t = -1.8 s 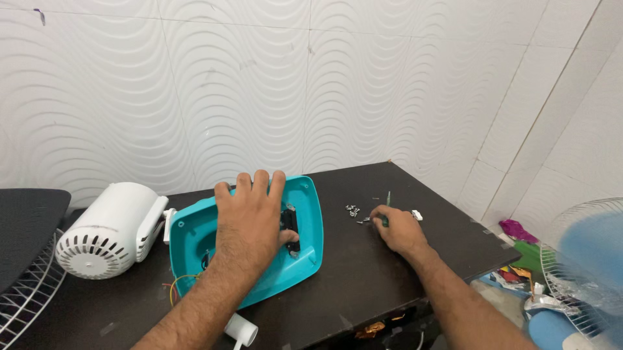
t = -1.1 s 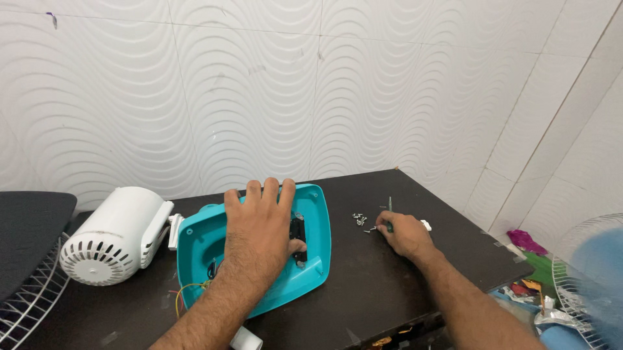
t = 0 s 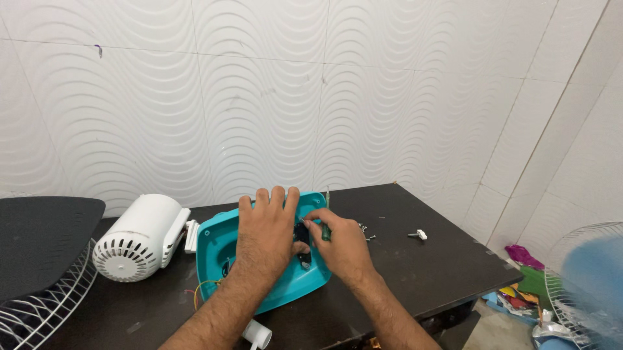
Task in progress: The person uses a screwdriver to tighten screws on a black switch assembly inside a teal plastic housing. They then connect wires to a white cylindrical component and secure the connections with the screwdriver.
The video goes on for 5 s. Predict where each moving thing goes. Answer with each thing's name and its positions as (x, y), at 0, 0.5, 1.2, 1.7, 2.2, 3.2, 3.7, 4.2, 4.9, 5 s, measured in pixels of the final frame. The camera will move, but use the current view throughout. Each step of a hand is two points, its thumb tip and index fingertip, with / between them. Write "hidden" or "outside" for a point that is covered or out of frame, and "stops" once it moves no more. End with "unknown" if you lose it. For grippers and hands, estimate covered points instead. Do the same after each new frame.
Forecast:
left hand: (305, 252)/(294, 190) (304, 249)/(293, 189) (303, 245)/(294, 189) (309, 248)/(297, 190) (307, 249)/(294, 191) (308, 247)/(295, 193) (306, 247)/(295, 191) (300, 240)/(294, 195) (301, 242)/(293, 193) (298, 237)/(294, 193)
right hand: (305, 222)/(305, 220) (307, 219)/(311, 219) (306, 222)/(309, 219) (312, 218)/(313, 214) (312, 218)/(316, 215) (310, 220)/(314, 217) stops

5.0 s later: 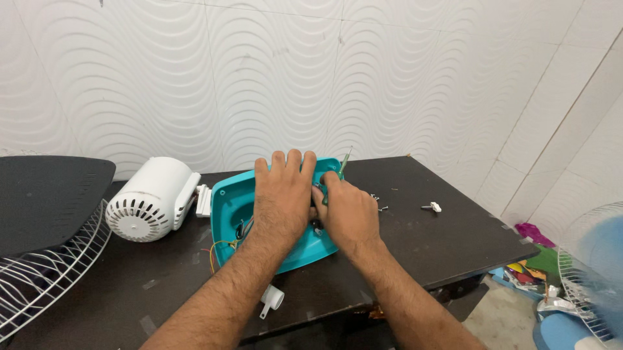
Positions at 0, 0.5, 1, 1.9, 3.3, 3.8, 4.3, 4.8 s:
green-handled screwdriver: (339, 175) (336, 174) (339, 174) (436, 202) (393, 182) (391, 183) (381, 181) (402, 180)
left hand: (309, 204)/(307, 159) (313, 207)/(307, 160) (310, 193)/(307, 157) (320, 218)/(308, 158) stops
right hand: (313, 188)/(328, 188) (315, 184)/(327, 188) (315, 190)/(326, 187) (428, 184)/(415, 185) (383, 196)/(382, 195) (385, 199)/(384, 198) (378, 203)/(379, 201) (377, 188)/(380, 187)

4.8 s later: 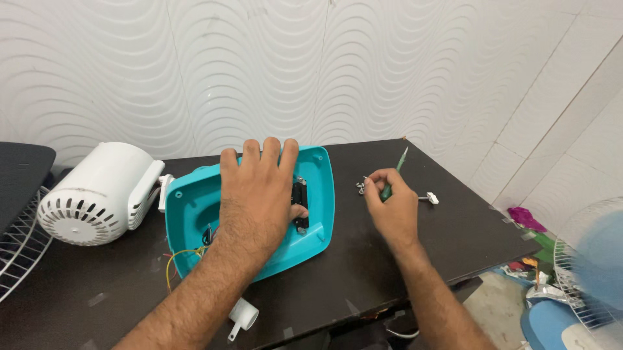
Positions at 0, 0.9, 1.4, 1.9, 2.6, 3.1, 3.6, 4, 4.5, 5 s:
green-handled screwdriver: (396, 173) (333, 218) (333, 218) (332, 216) (330, 213) (329, 212) (332, 216) stops
small silver screw: (365, 178) (301, 230) (303, 230) (302, 232) (300, 230) (300, 228) (301, 230) (300, 229) (299, 230) hidden
right hand: (368, 181)/(371, 180) (302, 239)/(310, 236) (309, 240)/(313, 238) (306, 239)/(312, 237) (306, 234)/(311, 234) stops

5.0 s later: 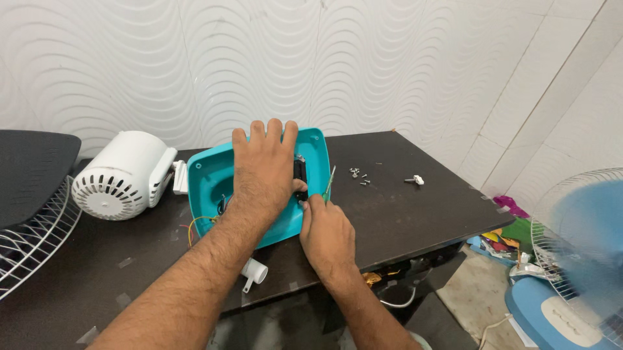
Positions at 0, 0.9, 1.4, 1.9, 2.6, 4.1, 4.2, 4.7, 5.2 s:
green-handled screwdriver: (328, 192) (326, 195) (351, 207) (334, 218) (332, 224) (326, 216) stops
right hand: (305, 205)/(311, 208) (302, 208)/(311, 204) (356, 205)/(353, 195) (335, 219)/(337, 217) (333, 221)/(338, 232) (331, 219)/(342, 228) (332, 214)/(342, 228) (325, 222)/(338, 217) (327, 214)/(338, 227)

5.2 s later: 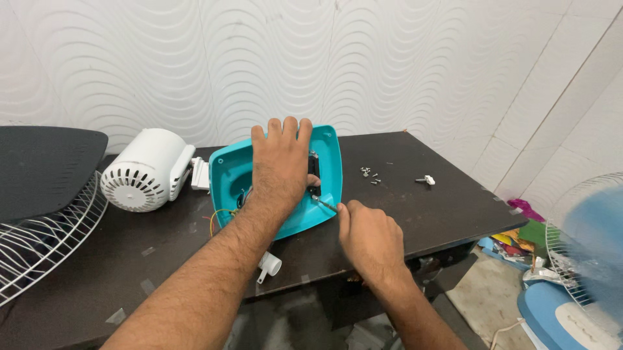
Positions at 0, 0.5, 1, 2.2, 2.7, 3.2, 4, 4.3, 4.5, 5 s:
left hand: (316, 183)/(302, 124) (315, 185)/(301, 125) (315, 185)/(301, 126) (313, 184)/(301, 125) (314, 182)/(301, 123) (315, 183)/(303, 125) (312, 186)/(299, 132) (311, 176)/(300, 140) (311, 175)/(297, 139) (314, 171)/(298, 135)
right hand: (340, 209)/(350, 222) (335, 219)/(349, 213) (336, 214)/(345, 215) (331, 218)/(342, 210) (334, 221)/(336, 214) (337, 223)/(339, 217) (330, 216)/(337, 213) (334, 211)/(337, 212) (333, 210)/(335, 207) (343, 204)/(343, 196)

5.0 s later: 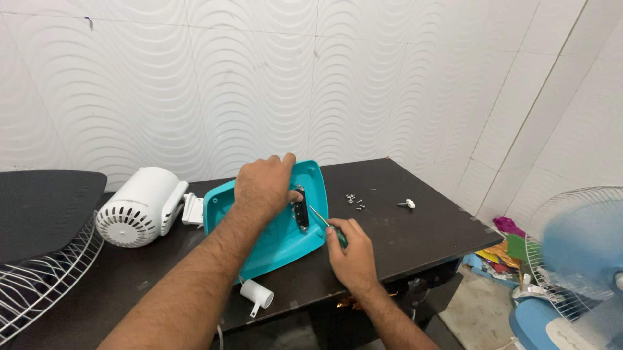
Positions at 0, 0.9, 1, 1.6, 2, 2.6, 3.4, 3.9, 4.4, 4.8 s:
green-handled screwdriver: (330, 227) (333, 199) (333, 199) (324, 186) stops
left hand: (301, 200)/(285, 168) (299, 201)/(309, 154) stops
right hand: (329, 230)/(329, 222) (340, 197)/(329, 195) (339, 198)/(329, 195) (320, 183)/(329, 180) (316, 183)/(329, 181) (318, 183)/(331, 187) (321, 181)/(332, 183) (320, 187)/(330, 179) (327, 184)/(337, 180) (323, 184)/(335, 186)

